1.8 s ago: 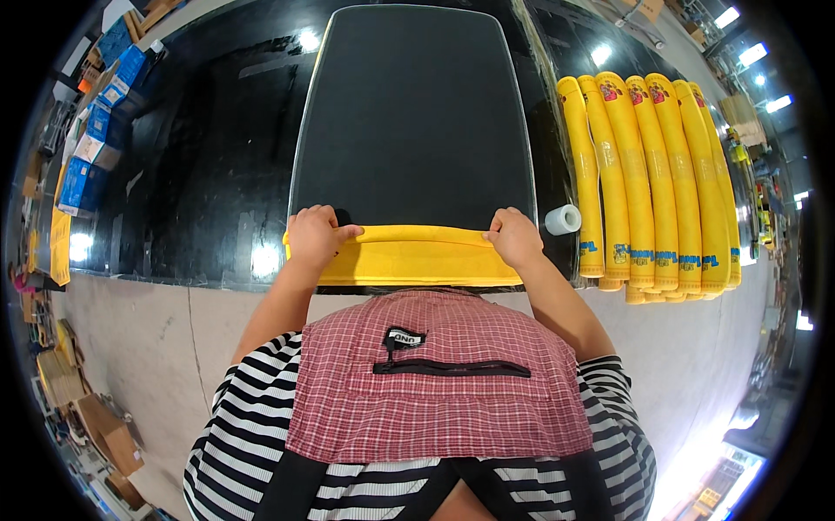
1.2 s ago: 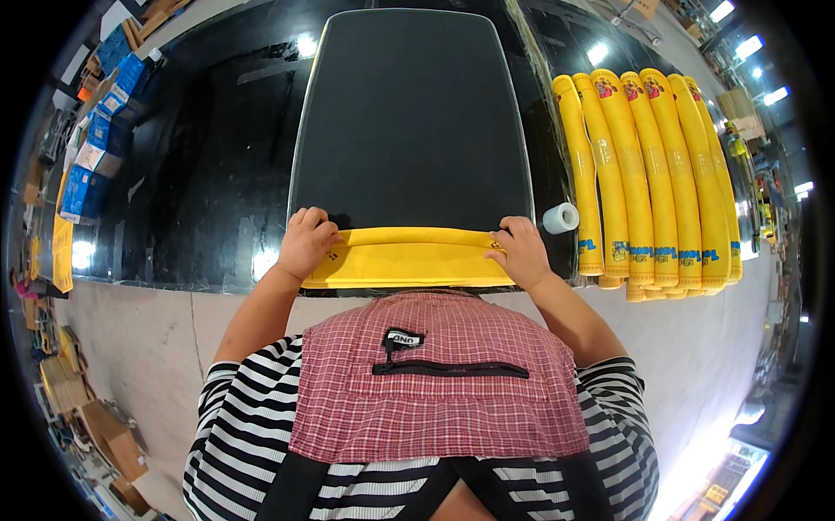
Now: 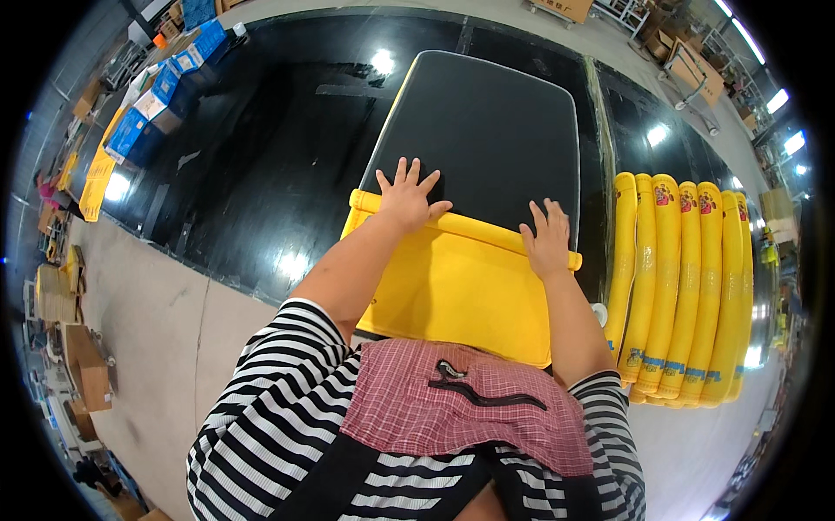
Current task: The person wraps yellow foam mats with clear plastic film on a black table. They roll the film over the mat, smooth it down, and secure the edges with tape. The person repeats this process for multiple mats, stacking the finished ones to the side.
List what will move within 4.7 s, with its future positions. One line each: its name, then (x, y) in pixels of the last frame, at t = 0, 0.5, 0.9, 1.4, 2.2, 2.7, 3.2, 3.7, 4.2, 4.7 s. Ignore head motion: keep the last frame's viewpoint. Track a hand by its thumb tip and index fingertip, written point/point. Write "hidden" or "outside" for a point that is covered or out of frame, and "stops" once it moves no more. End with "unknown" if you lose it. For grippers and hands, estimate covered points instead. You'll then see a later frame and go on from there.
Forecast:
yellow foam mat with black backing: (475, 167) (487, 160) (493, 148) (459, 232) (474, 184) (482, 164) (461, 277) (467, 244) (471, 224) (461, 261)
left hand: (447, 203)/(434, 170) (434, 193)/(441, 174) (440, 197)/(448, 176) (421, 316)/(428, 291) (479, 209)/(479, 198) (472, 204)/(475, 177) (431, 312)/(442, 283) (448, 284)/(468, 250) (462, 248)/(468, 214) (457, 284)/(465, 253)
right hand: (525, 226)/(532, 206) (499, 219)/(515, 195) (508, 218)/(511, 192) (493, 335)/(494, 312) (497, 238)/(508, 209) (505, 206)/(513, 182) (472, 327)/(483, 292) (496, 236)/(506, 218) (602, 301)/(600, 284) (603, 309)/(603, 297)

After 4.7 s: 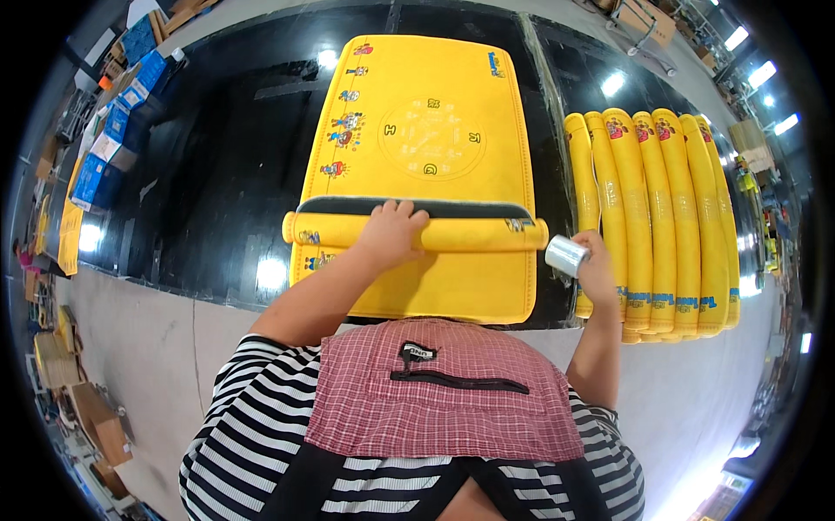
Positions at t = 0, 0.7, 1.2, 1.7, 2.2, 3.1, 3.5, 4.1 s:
yellow foam mat with black backing: (417, 229) (420, 260) (418, 272) (417, 260) (416, 249) (417, 269) stops
roll of clear plastic film: (566, 255) (434, 254) (424, 310) (416, 286) (424, 267) (421, 310) (416, 305) (416, 300)
left hand: (419, 253)/(420, 220) (433, 264)/(428, 235) (420, 250)/(412, 240) (386, 291)/(394, 266) (398, 267)/(399, 243) (411, 252)/(405, 234) (402, 230)/(396, 219) (408, 249)/(409, 251)
right hand: (575, 253)/(572, 241) (431, 251)/(430, 246) (427, 293)/(440, 234) (431, 277)/(432, 215) (431, 262)/(426, 206) (425, 290)/(441, 232) (433, 290)/(439, 230) (433, 284)/(438, 229)

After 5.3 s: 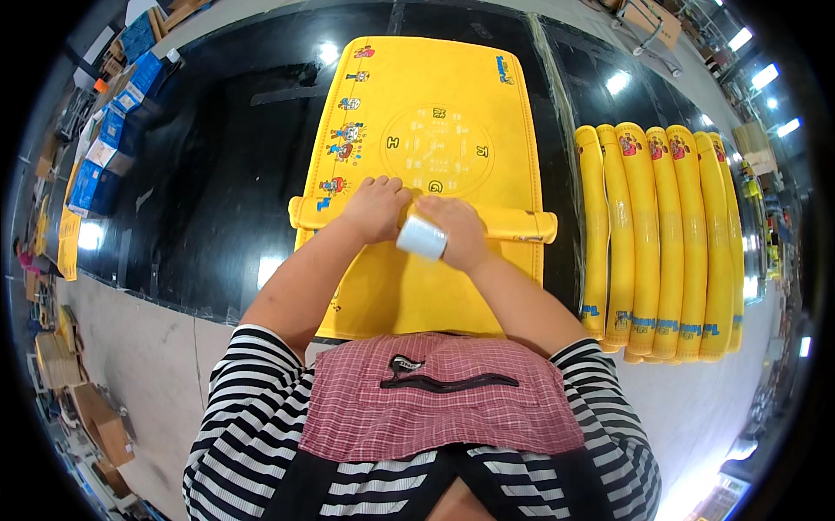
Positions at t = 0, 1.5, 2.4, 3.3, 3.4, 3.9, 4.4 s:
yellow foam mat with black backing: (420, 218) (424, 177) (427, 146) (673, 172) (718, 196) (625, 210) (591, 252)
roll of clear plastic film: (423, 238) (433, 141) (419, 191) (608, 343) (650, 347) (591, 339) (577, 345)
left hand: (401, 238)/(405, 202) (414, 221)/(416, 185) (413, 155)/(403, 133) (572, 266)/(591, 211) (514, 270)/(531, 230) (436, 293)/(444, 267) (421, 302)/(431, 286)
right hand: (422, 231)/(421, 207) (433, 136)/(425, 134) (414, 198)/(405, 188) (602, 339)/(621, 316) (643, 345)/(666, 322) (580, 340)/(593, 319) (571, 348)/(574, 331)

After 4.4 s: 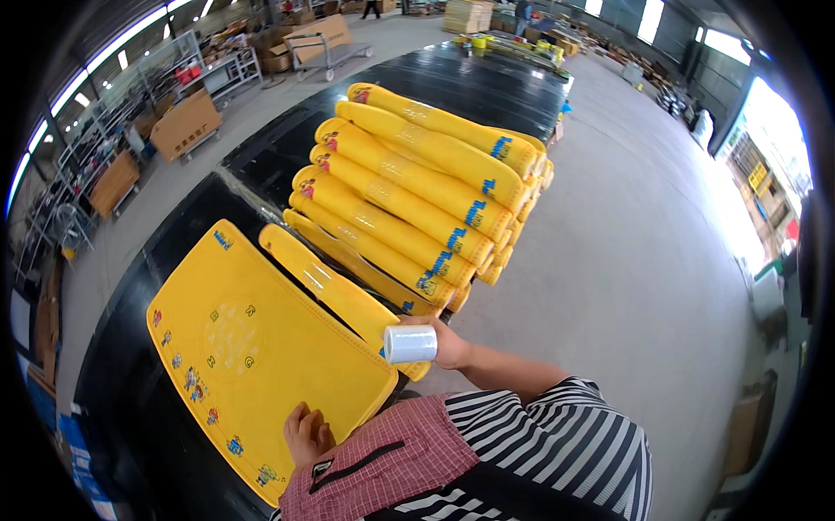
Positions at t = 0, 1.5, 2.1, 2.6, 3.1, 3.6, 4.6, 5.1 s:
yellow foam mat with black backing: (337, 292) (476, 140) (501, 100) hidden hidden hidden hidden hidden
roll of clear plastic film: (410, 343) (526, 158) (572, 126) (385, 338) (371, 328) stops
yellow foam mat with black backing: (254, 354) (254, 354) (254, 354) (254, 354) (254, 354) (254, 360) (214, 356) (110, 233)
left hand: (323, 428)/(314, 414) (318, 441)/(302, 435) (331, 433)/(314, 423) (285, 474)/(264, 472) (279, 487)/(263, 482) (287, 481)/(269, 474) (338, 403)/(332, 393) (81, 364)/(75, 365)
right hand: (402, 352)/(391, 341) (518, 154)/(511, 154) (562, 124)/(546, 104) (387, 326)/(380, 324) (359, 315)/(349, 307) (374, 359)/(367, 328) (145, 435)/(148, 422) (74, 186)/(67, 123)

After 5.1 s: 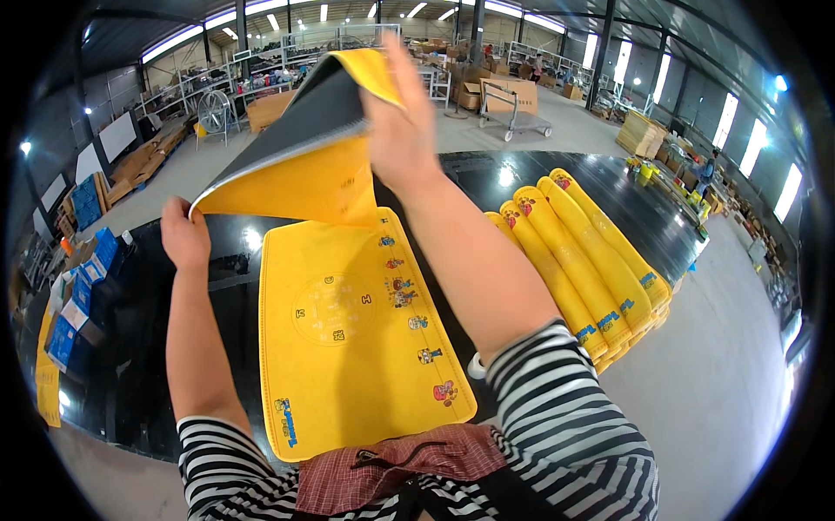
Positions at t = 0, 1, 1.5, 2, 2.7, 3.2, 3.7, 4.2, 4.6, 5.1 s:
yellow foam mat with black backing: (307, 146) (345, 331) (342, 322) (346, 344) stops
left hand: (195, 216)/(188, 211) (298, 447)/(300, 446) (308, 377)/(311, 362) (343, 430)/(343, 412) (349, 432)/(349, 427) (348, 425)/(342, 425) (341, 435)/(342, 427) (333, 431)/(334, 424) (328, 426)/(311, 429) (319, 431)/(309, 428)
right hand: (370, 89)/(388, 37) (454, 403)/(453, 397) (400, 378)/(397, 352) (407, 413)/(397, 401) (398, 422)/(388, 414) (395, 419)/(393, 415) (406, 420)/(407, 416) (425, 412)/(413, 405) (429, 407)/(443, 396) (430, 408)/(444, 393)

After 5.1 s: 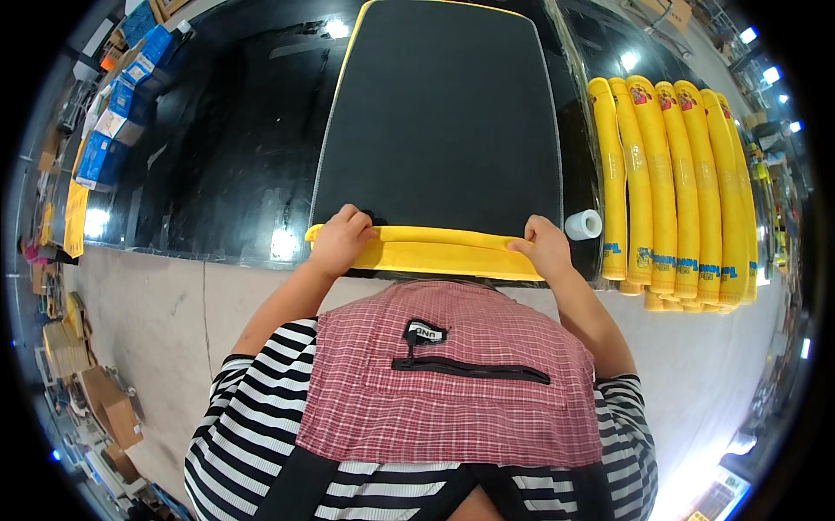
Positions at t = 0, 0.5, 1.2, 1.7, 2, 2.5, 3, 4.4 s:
yellow foam mat with black backing: (441, 137) (444, 136) (446, 137) (445, 129) (443, 129) (440, 104) (449, 85) (437, 135)
left hand: (377, 233)/(366, 226) (367, 228)/(345, 224) (359, 242)/(362, 228) (357, 210)/(362, 199) (390, 247)/(374, 209) (415, 144)/(386, 109) (419, 147)/(418, 121) (460, 236)/(463, 197)
right hand: (511, 247)/(533, 239) (510, 245)/(535, 239) (517, 258)/(529, 246) (521, 228)/(524, 216) (520, 253)/(527, 225) (511, 152)/(519, 122) (480, 136)/(496, 112) (488, 189)/(490, 152)

